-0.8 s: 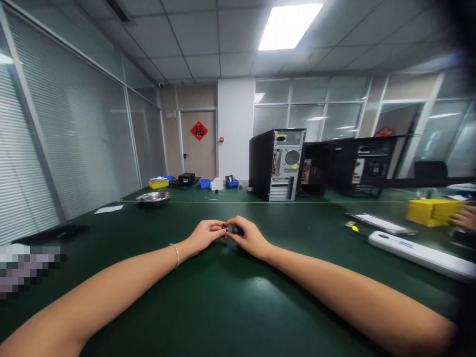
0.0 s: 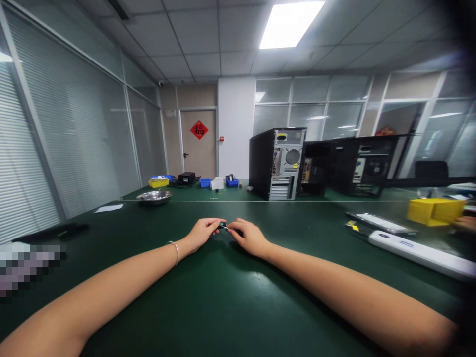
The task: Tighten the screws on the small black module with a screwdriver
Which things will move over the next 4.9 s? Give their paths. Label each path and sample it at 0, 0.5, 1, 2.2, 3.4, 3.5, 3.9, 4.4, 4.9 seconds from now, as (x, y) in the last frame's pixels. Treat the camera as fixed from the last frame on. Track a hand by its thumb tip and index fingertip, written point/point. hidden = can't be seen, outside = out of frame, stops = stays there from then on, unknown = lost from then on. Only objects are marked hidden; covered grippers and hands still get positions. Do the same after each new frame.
small black module: (222, 226) (221, 225) (221, 227) (220, 225) (221, 226) (221, 226) (222, 228) (220, 226) (223, 237)
left hand: (223, 223)/(226, 222) (223, 226)/(226, 222) (225, 229)/(228, 226) (222, 221)/(225, 220) (225, 230)/(226, 224) (225, 230)/(227, 224) (226, 230)/(228, 224) (223, 225)/(226, 224) (228, 236)/(232, 241)

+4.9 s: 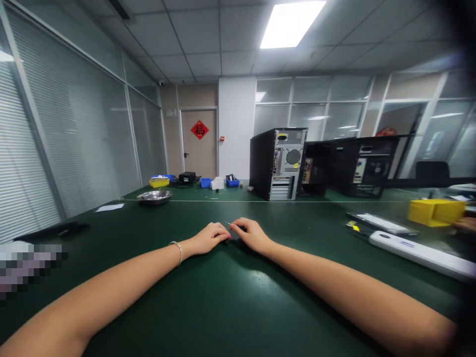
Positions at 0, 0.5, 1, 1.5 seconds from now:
left hand: (229, 235)/(232, 241) (227, 230)/(220, 232) (226, 243)/(224, 238) (225, 240)/(225, 231)
right hand: (231, 226)/(230, 232) (233, 230)/(230, 230) (233, 241)/(229, 235) (232, 241)/(231, 234)

